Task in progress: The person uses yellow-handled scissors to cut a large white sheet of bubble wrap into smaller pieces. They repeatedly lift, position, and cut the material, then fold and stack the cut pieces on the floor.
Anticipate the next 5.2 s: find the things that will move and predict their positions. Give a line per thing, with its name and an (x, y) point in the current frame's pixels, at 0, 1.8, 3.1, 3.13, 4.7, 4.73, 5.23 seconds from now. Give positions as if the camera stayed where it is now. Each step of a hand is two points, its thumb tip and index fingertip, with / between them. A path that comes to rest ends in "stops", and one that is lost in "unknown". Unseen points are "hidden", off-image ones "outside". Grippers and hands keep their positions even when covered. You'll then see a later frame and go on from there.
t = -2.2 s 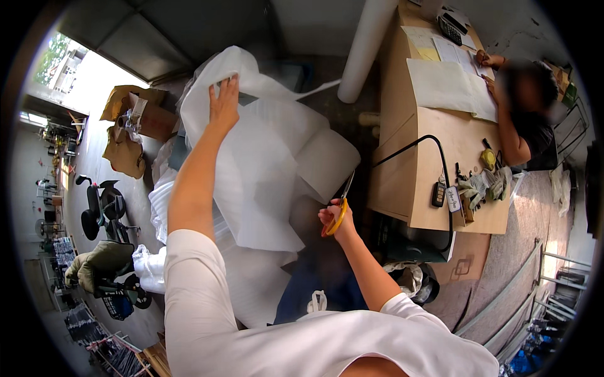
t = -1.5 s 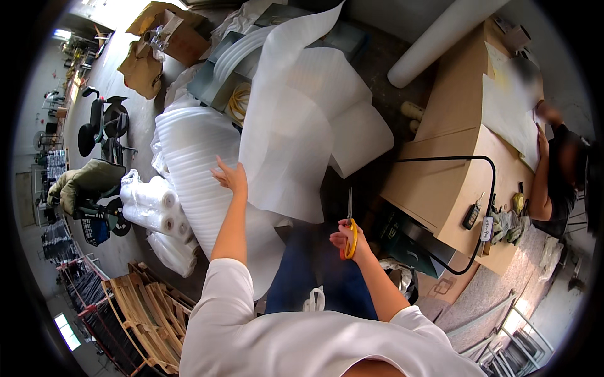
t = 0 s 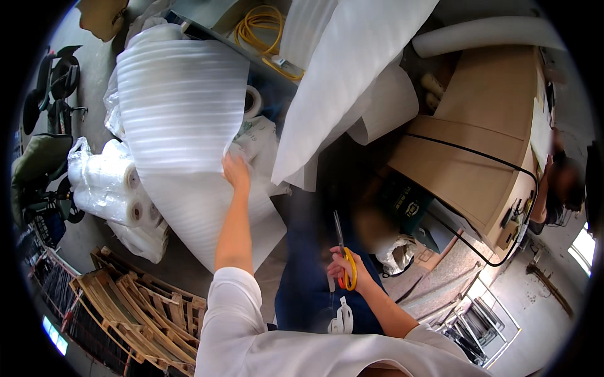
yellow-handled scissors: (343, 254) hidden (489, 235) (489, 233) (412, 335) (407, 333) (381, 321)
large ribbed white foam sheet: (189, 141) outside (356, 299) (353, 293) (364, 326) (361, 326) (371, 364)

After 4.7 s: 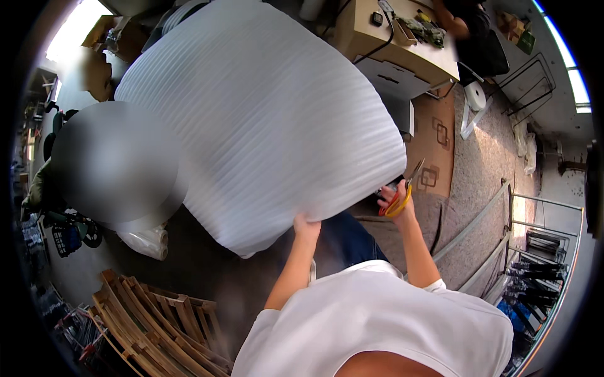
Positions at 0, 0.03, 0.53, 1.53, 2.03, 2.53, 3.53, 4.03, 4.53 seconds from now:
yellow-handled scissors: (406, 188) (398, 192) (354, 190) (402, 186) (380, 247) (354, 239) (335, 240) (333, 241) (327, 233)
large ribbed white foam sheet: (264, 123) (261, 124) (264, 132) (307, 158) (292, 156) (283, 172) (259, 172) (258, 177) (256, 184)
left hand: (305, 210)/(306, 202) (303, 211)/(305, 203) (289, 200)/(290, 189) (336, 223)/(335, 223) (340, 219)/(338, 219) (335, 225)/(336, 225) (315, 229)/(314, 228) (321, 234)/(321, 234) (320, 244)/(320, 244)
right hand: (401, 177)/(396, 177) (395, 184)/(388, 184) (361, 178)/(343, 172) (398, 182)/(397, 185) (381, 257)/(373, 247) (356, 250)/(350, 243) (335, 251)/(333, 247) (327, 242)/(331, 247) (321, 237)/(325, 239)

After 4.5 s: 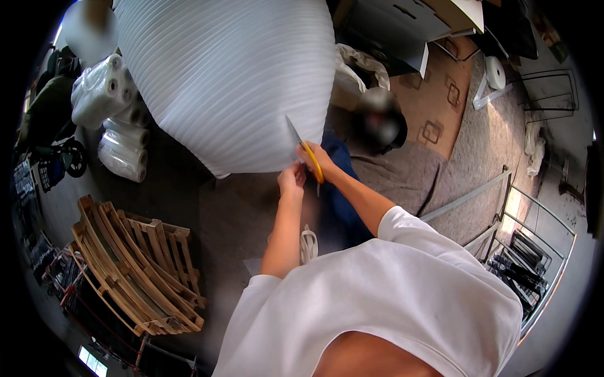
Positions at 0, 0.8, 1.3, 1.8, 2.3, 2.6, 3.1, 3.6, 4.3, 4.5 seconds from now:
yellow-handled scissors: (305, 147) (294, 141) (288, 121) (278, 118) (286, 137) (277, 131) (263, 110) (251, 82) (225, 58) (226, 69)
large ribbed white foam sheet: (231, 85) (232, 50) (232, 61) (226, 75) (232, 90) (232, 90) (226, 76) (225, 71) (211, 63) (211, 73)
left hand: (296, 161)/(296, 161) (294, 170)/(292, 169) (301, 185)/(299, 184) (290, 189)/(290, 187) (278, 195)/(281, 194) (277, 199)/(281, 198) (280, 206)/(281, 205) (280, 212)/(282, 211) (285, 224)/(287, 225) (283, 231)/(287, 230)
right hand: (297, 150)/(302, 155) (285, 140)/(291, 146) (280, 119)/(284, 129) (270, 117)/(273, 127) (280, 151)/(276, 146) (272, 142)/(269, 140) (256, 104)/(260, 121) (243, 76)/(248, 92) (216, 54)/(219, 66) (221, 74)/(223, 77)

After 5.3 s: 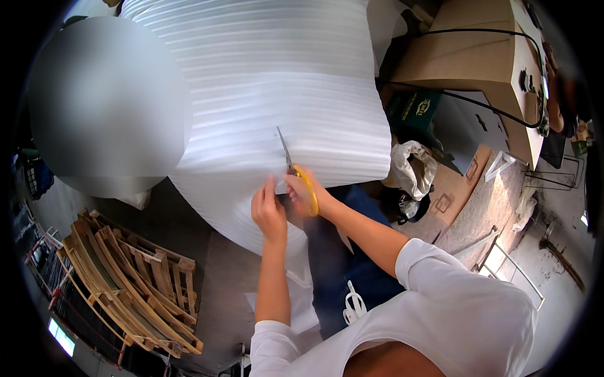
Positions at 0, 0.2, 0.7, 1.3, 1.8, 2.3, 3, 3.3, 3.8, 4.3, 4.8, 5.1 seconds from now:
yellow-handled scissors: (294, 172) (300, 190) (300, 171) (295, 133) (279, 99) (262, 73) (226, 36) (264, 10) (297, 12) (320, 37) (317, 23) (315, 18)
large ribbed white foam sheet: (264, 104) (265, 107) (260, 102) (254, 76) (238, 64) (225, 63) (203, 63) (190, 26) outside outside (266, 5) (265, 4)
left hand: (271, 197)/(268, 174) (274, 193)/(273, 170) (283, 195)/(290, 173) (289, 202)/(297, 183) (287, 214)/(294, 193) (273, 237)/(273, 214) (265, 239)/(255, 217) (278, 160)/(249, 130) (254, 26)/outside (287, 34)/(299, 8) (292, 41)/(304, 16) (292, 42)/(305, 20)
right hand: (284, 174)/(285, 179) (291, 194)/(289, 201) (295, 161)/(294, 188) (288, 120)/(283, 148) (273, 88)/(268, 114) (255, 64)/(257, 89) (221, 26)/(227, 49) outside/(260, 26) outside/(286, 23) (320, 24)/(307, 47) (316, 10)/(306, 35) (312, 7)/(308, 29)

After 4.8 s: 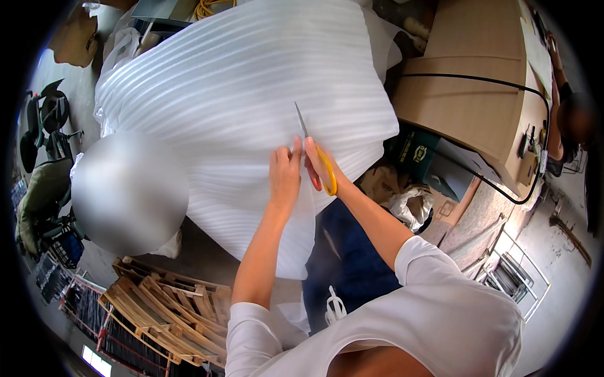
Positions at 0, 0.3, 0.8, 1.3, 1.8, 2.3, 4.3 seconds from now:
yellow-handled scissors: (312, 147) (309, 139) (291, 90) (273, 70) outside (303, 199) (477, 22)
large ribbed white foam sheet: (255, 123) (253, 122) (237, 123) (224, 138) (207, 160) (200, 197) (316, 246)
left hand: (291, 162)/(298, 137) (291, 167)/(300, 143) (290, 182)/(299, 158) (288, 204)/(297, 183) (271, 244)/(272, 228) (276, 229)/(277, 224) (286, 316)/(283, 305)
right hand: (309, 137)/(303, 158) (304, 130)/(304, 148) (283, 80)/(284, 103) (265, 54)/(274, 81) outside/(252, 1) (285, 195)/(290, 190) (480, 4)/outside

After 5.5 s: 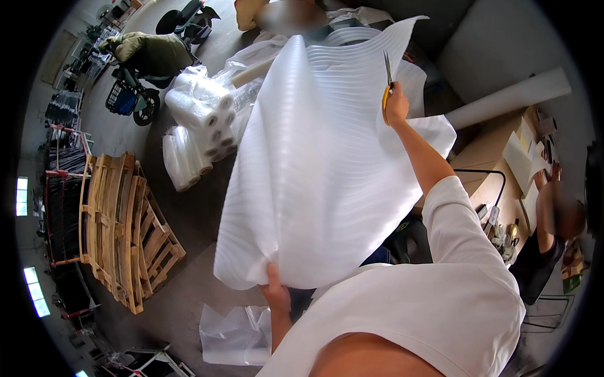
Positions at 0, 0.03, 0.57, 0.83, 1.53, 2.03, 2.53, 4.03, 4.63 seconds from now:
yellow-handled scissors: (388, 88) (389, 85) (415, 109) (403, 218) (358, 228) (340, 246) (412, 223) (300, 342) (308, 337)
large ribbed white foam sheet: (321, 170) (319, 169) (317, 150) (303, 163) (287, 193) (289, 201) (299, 203) (293, 241) (301, 233)
left hand: (268, 268)/(265, 255) (268, 268)/(265, 255) (237, 233)/(240, 230) (244, 225)/(246, 223) (223, 217)/(227, 216) (215, 219)/(216, 216) (218, 210)/(232, 198) (291, 299)/(293, 298) (282, 283)/(285, 283)
right hand: (390, 91)/(391, 88) (390, 90)/(392, 87) (418, 112)/(419, 109) (394, 212)/(395, 214) (352, 229)/(356, 224) (337, 231)/(332, 222) (398, 224)/(404, 214) (291, 352)/(294, 339) (299, 341)/(300, 335)

